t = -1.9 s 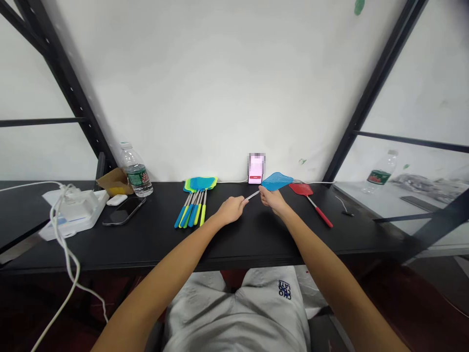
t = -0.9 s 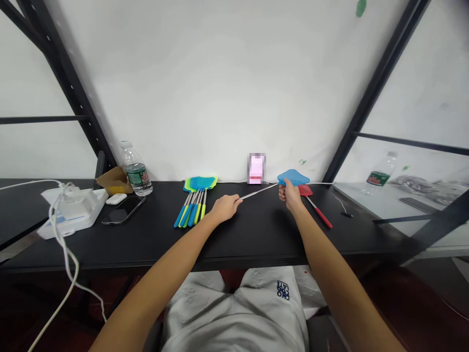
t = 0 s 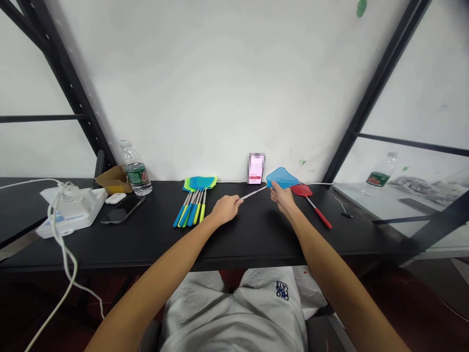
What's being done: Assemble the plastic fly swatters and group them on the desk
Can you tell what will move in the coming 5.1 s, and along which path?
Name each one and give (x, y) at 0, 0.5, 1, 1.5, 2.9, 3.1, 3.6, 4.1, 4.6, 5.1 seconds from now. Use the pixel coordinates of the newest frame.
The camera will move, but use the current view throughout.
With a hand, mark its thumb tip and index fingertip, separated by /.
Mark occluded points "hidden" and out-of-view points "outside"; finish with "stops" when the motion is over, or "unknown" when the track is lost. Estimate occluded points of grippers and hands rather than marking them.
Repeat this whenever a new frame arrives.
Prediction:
blue fly swatter: (270, 184) (259, 177) (208, 172) (199, 184) (200, 191) stops
red fly swatter head: (302, 190) (302, 190) (302, 190) (294, 188) (268, 194) (265, 191) (241, 192) (246, 205) (292, 186) (287, 186)
telescopic metal swatter rod: (311, 203) (311, 203) hidden hidden hidden hidden hidden (242, 213) (266, 192) (258, 195)
red swatter handle grip: (323, 218) (323, 218) (323, 218) (322, 218) (319, 232) (315, 227) (290, 213) (270, 204) (249, 194) (243, 201)
left hand: (242, 200)/(239, 206) (239, 193)/(238, 197) (210, 179)/(210, 184) (201, 193)/(199, 192) (231, 195)/(228, 197) (242, 204)/(238, 207) (243, 208)/(240, 212) unknown
right hand: (270, 180)/(274, 189) (261, 184)/(262, 193) (291, 188)/(300, 189) (291, 196)/(303, 193) (277, 204)/(281, 196) (276, 204)/(278, 196) (256, 200)/(253, 198) (249, 200)/(249, 199) (279, 181)/(266, 187) (266, 186)/(263, 193)

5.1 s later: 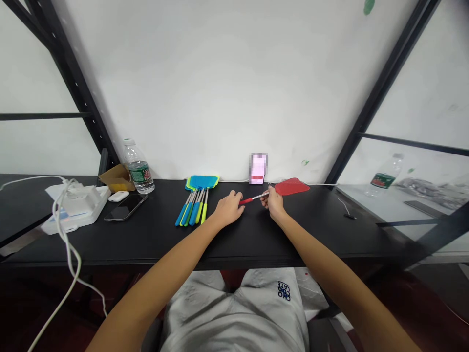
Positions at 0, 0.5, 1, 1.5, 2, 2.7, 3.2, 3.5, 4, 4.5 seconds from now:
red fly swatter head: (292, 187) (292, 183) (295, 182) (300, 180) (304, 180) (323, 184) (310, 181) (280, 182) (255, 191) (258, 194)
telescopic metal swatter rod: (261, 196) (262, 196) (264, 194) (269, 192) (272, 191) (279, 189) (272, 193) (254, 209) (240, 226) (242, 201)
red swatter handle grip: (245, 201) (248, 203) (249, 202) (251, 200) (253, 199) (240, 194) (237, 199) (236, 197) hidden hidden
left hand: (244, 207)/(242, 201) (245, 207)/(243, 206) (246, 206)/(244, 207) (246, 205)/(245, 206) (246, 204)/(244, 206) (236, 199)/(232, 200) (235, 201)/(230, 203) (245, 195)/(238, 202) (250, 206)/(248, 210) (243, 203)/(244, 207)
right hand: (269, 186)/(265, 194) (270, 184)/(268, 193) (273, 181)/(270, 191) (277, 179)/(273, 189) (281, 178)/(278, 188) (297, 179)/(294, 186) (286, 178)/(284, 187) (268, 183)/(264, 196) (252, 195)/(252, 206) (268, 189)/(266, 192)

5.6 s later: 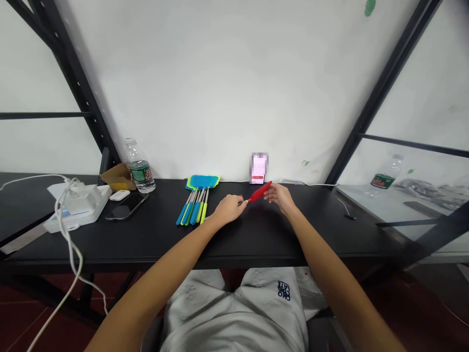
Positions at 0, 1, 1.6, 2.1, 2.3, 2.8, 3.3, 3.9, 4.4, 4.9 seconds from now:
telescopic metal swatter rod: (244, 202) (248, 201) (250, 199) (255, 196) (256, 196) (269, 193) (271, 196) (274, 192) stops
left hand: (248, 202)/(243, 210) (250, 202)/(245, 210) (249, 203)/(246, 208) (248, 203)/(245, 208) (249, 203)/(245, 208) (244, 201)/(242, 206) (236, 203)/(232, 202) (240, 199)/(241, 201) stops
right hand: (271, 186)/(267, 189) (251, 196)/(253, 204) (254, 195)/(257, 201) (266, 185)/(269, 192) (264, 186)/(267, 193) (285, 179)/(286, 186) (286, 180)/(286, 186) (293, 183)/(291, 185) stops

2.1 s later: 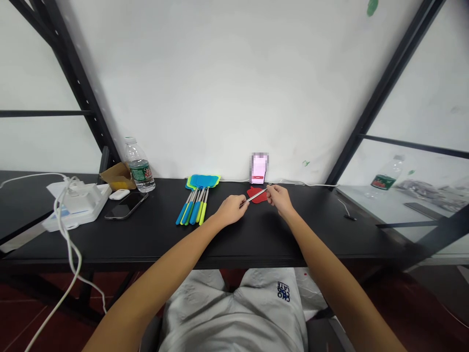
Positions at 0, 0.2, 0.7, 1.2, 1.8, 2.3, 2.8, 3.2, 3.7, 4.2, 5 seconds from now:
telescopic metal swatter rod: (256, 196) (256, 196) (269, 193) (272, 196) (274, 192) (274, 192) (274, 191) (271, 191) (267, 192) (261, 193) (246, 197)
red swatter handle grip: hidden hidden hidden (238, 198) (244, 199) (247, 198) (248, 198) (248, 199) (248, 199) (245, 200) hidden
left hand: (249, 203)/(246, 208) (249, 203)/(246, 208) (244, 201)/(242, 206) (236, 203)/(232, 202) (240, 198)/(241, 201) (242, 198)/(244, 200) (242, 199)/(243, 201) (243, 201)/(244, 202) (243, 202)/(243, 203) (242, 203)/(241, 204) (241, 203)/(239, 205)
right hand: (266, 185)/(269, 192) (265, 186)/(267, 193) (286, 179)/(287, 186) (287, 180)/(287, 186) (294, 183)/(292, 185) (293, 185)/(292, 185) (292, 185)/(291, 185) (285, 184)/(284, 186) (278, 188)/(276, 188) (272, 188)/(269, 190) (260, 194)/(267, 194)

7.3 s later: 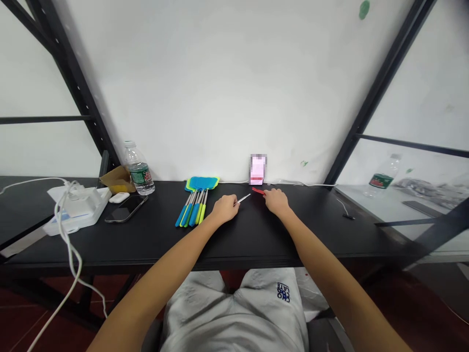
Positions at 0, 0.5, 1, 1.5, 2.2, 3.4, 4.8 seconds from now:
left hand: (239, 204)/(237, 206) (238, 203)/(236, 206) (236, 201)/(235, 204) (237, 202)/(237, 205) (243, 205)/(242, 209) (245, 205)/(244, 211) (245, 206)/(244, 213)
right hand: (265, 195)/(266, 196) (264, 195)/(263, 195) (270, 190)/(268, 188) (271, 186)/(266, 188) (274, 185)/(272, 193) (270, 186)/(271, 188) (267, 188)/(270, 186)

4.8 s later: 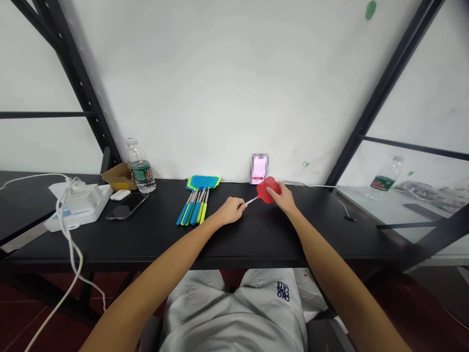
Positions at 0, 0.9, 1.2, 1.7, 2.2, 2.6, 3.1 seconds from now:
red fly swatter head: (268, 191) (266, 191) (267, 188) (270, 183) (274, 185) (278, 183) (294, 182)
telescopic metal swatter rod: (251, 200) (251, 201) (251, 199) (251, 197) (253, 199) (255, 197) (263, 196)
right hand: (269, 188)/(271, 187) (266, 190)/(268, 187) (272, 183)/(272, 185) (255, 188)/(256, 200) (255, 188)/(265, 198) (260, 185)/(271, 194) (276, 182)/(285, 190)

